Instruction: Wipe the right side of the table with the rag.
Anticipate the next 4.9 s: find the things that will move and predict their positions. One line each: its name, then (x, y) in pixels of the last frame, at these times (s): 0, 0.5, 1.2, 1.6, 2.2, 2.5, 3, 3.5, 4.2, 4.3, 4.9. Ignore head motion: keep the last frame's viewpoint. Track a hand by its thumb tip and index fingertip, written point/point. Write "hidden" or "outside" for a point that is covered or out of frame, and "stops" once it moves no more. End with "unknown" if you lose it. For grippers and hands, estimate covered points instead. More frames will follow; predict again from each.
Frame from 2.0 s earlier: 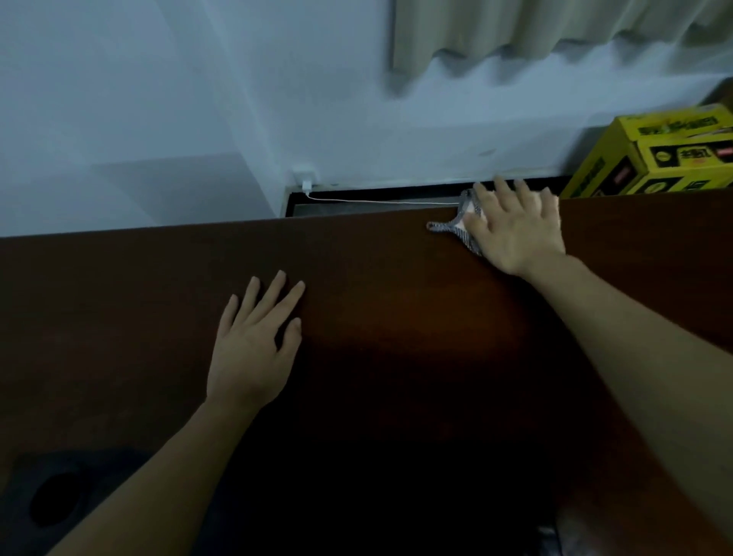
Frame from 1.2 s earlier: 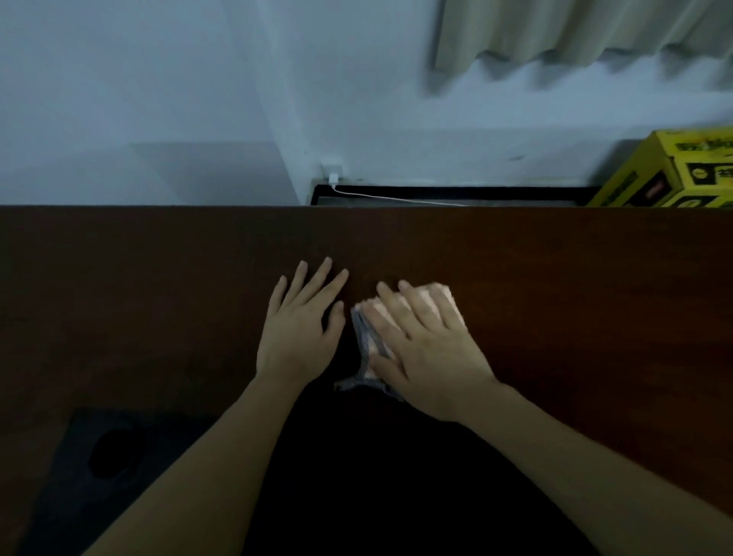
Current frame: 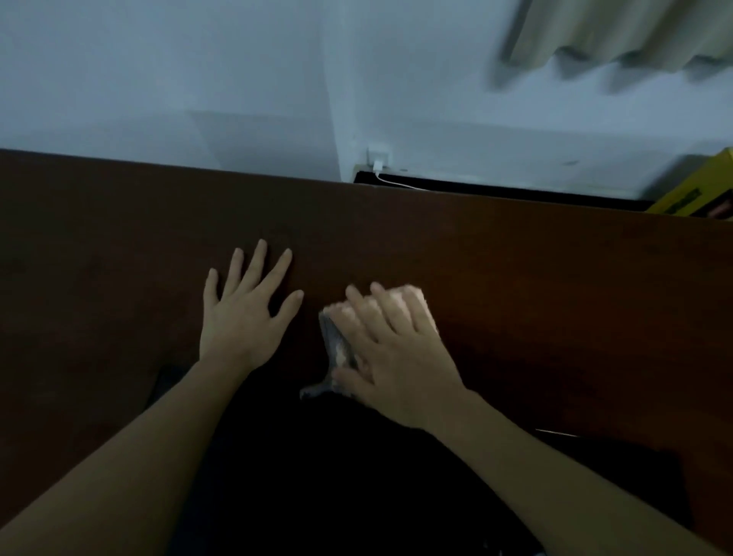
pink rag with gray trim: (376, 338) (405, 264) (377, 313) (396, 238) (347, 233) (294, 300) (238, 300) (276, 258) (209, 332) (205, 338) (180, 282)
left hand: (297, 290)/(285, 249) (297, 289)/(286, 248) (291, 288)/(285, 248) (209, 302)/(211, 265) (162, 291)/(162, 256) (160, 289)/(161, 254) (163, 291)/(164, 256) (163, 289)/(163, 254) (131, 283)/(133, 252) (118, 286)/(120, 252) (83, 279)/(88, 244)
right hand: (336, 364)/(338, 306) (365, 265)/(381, 224) (339, 327)/(342, 276) (350, 233)/(371, 199) (302, 234)/(322, 195) (264, 317)/(262, 271) (197, 323)/(201, 276) (233, 265)/(240, 223) (165, 347)/(178, 299) (168, 359)/(173, 311) (142, 300)/(143, 253)

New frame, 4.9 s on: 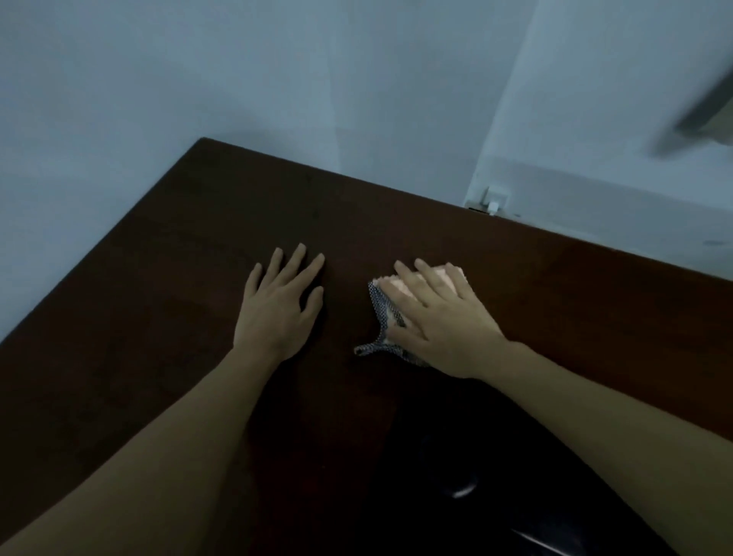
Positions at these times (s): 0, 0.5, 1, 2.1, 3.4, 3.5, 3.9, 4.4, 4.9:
pink rag with gray trim: (420, 312) (403, 333) (439, 246) (448, 240) (364, 258) (371, 223) (335, 303) (333, 229) (351, 205)
left hand: (319, 287)/(319, 251) (319, 287)/(319, 253) (319, 286)/(318, 251) (320, 286)/(320, 251) (240, 276)/(237, 238) stops
right hand: (386, 323)/(381, 274) (368, 350)/(367, 297) (398, 245)/(410, 209) (413, 239)/(421, 204) (333, 266)/(336, 224) (333, 222)/(347, 186) (299, 344)/(297, 287) (294, 232)/(302, 197) (310, 209)/(321, 179)

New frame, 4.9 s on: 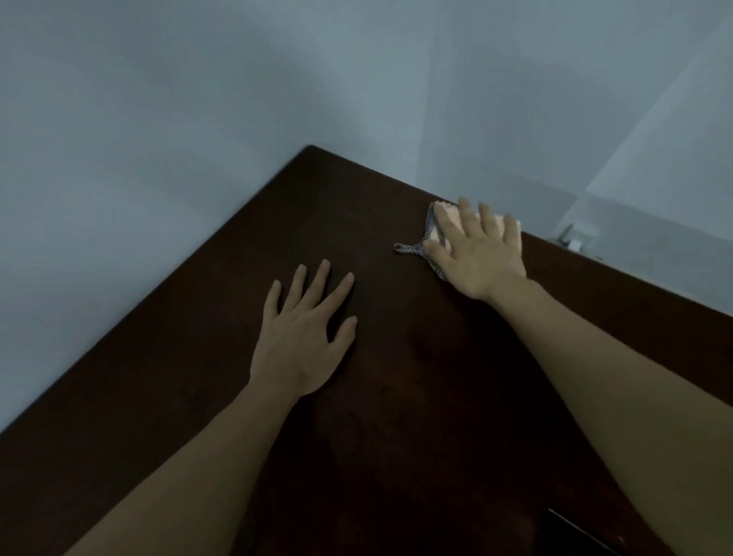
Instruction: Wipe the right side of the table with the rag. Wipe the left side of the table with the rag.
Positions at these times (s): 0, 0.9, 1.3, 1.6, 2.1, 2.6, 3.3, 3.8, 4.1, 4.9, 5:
pink rag with gray trim: (471, 243) (458, 243) (402, 368) (420, 243) (368, 346) (350, 271) (335, 278) (345, 219) (305, 289) (297, 264) (319, 233)
left hand: (354, 314)/(349, 269) (354, 313)/(350, 269) (302, 300)/(312, 266) (282, 301)/(296, 266) (281, 299)/(289, 257) (274, 296)/(278, 255) (274, 295)/(270, 256) (233, 305)/(234, 256) (231, 304)/(230, 257) (209, 292)/(204, 250) (210, 291)/(208, 248)
right hand: (426, 242)/(437, 209) (414, 238)/(430, 203) (360, 389)/(366, 332) (379, 239)/(396, 202) (336, 375)/(333, 312) (311, 277)/(323, 231) (293, 291)/(303, 242) (296, 218)/(318, 183) (274, 310)/(273, 258) (265, 276)/(268, 232) (282, 239)/(294, 199)

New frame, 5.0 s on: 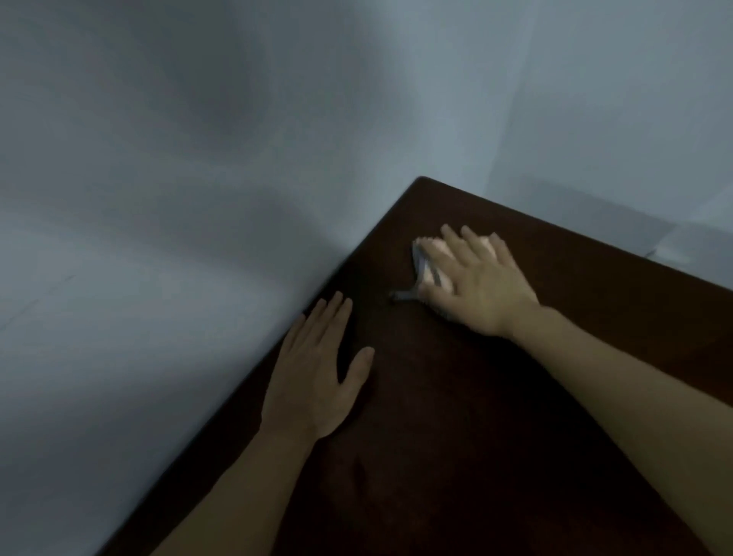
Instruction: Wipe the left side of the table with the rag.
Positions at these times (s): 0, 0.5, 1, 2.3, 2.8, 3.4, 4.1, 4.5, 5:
pink rag with gray trim: (458, 275) (414, 360) (407, 297) (411, 341) (421, 479) (403, 461) (460, 534) (565, 381) (571, 447)
left hand: (368, 346)/(347, 292) (373, 351)/(344, 292) (312, 460)/(292, 385) (302, 449)/(280, 377) (307, 448)/(288, 375) (307, 450)/(294, 381) (329, 458)/(328, 399) (427, 448)/(422, 389) (425, 447)/(421, 389)
right hand: (420, 282)/(424, 236) (370, 387)/(368, 331) (358, 304)/(372, 259) (372, 352)/(372, 300) (386, 516)/(372, 429) (355, 484)/(362, 404) outside/(411, 472) (511, 378)/(524, 321) (535, 463)/(520, 380)

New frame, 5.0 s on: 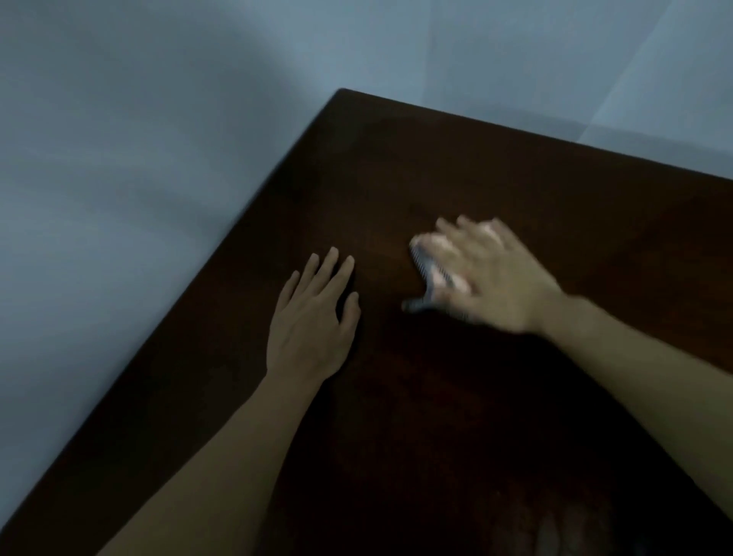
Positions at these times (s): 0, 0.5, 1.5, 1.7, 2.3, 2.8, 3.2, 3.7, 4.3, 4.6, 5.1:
pink rag with gray trim: (460, 269) (460, 387) (526, 250) (518, 269) (560, 256) (598, 335) (604, 422) (662, 311) (718, 342) outside outside
left hand: (351, 290)/(345, 251) (351, 292)/(350, 256) (406, 298)/(398, 258) (406, 298)/(400, 259) (406, 299)/(398, 260) (408, 301)/(397, 261) (434, 315)/(450, 277) (545, 307)/(542, 273) (547, 307)/(542, 271) (551, 309)/(545, 272) (545, 312)/(540, 274)
right hand: (433, 283)/(424, 232) (422, 424)/(408, 347) (485, 254)/(490, 206) (470, 275)/(479, 225) (510, 259)/(522, 213) (556, 342)/(554, 279) (559, 436)/(554, 361) (619, 304)/(630, 253) (691, 328)/(687, 278) outside/(722, 328) (684, 452)/(702, 377)

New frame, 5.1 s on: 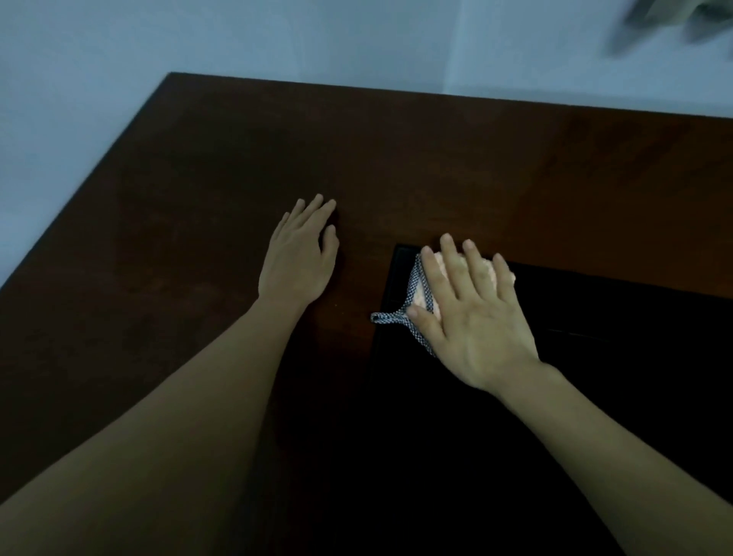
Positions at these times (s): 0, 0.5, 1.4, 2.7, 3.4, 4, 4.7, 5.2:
pink rag with gray trim: (458, 302) (415, 274) (420, 260) (446, 248) (547, 255) (541, 271) (527, 304) (559, 388)
left hand: (329, 225)/(328, 196) (330, 222)/(327, 193) (331, 222)/(329, 195) (333, 224)/(332, 197) (407, 245)/(413, 214) (405, 246)/(413, 214) (405, 249)/(413, 217) (425, 261)/(435, 225)
right hand: (414, 302)/(432, 245) (377, 271)/(379, 224) (391, 254)/(389, 212) (407, 253)/(404, 208) (509, 253)/(507, 212) (503, 268)/(497, 227) (490, 308)/(487, 268) (522, 411)/(503, 349)

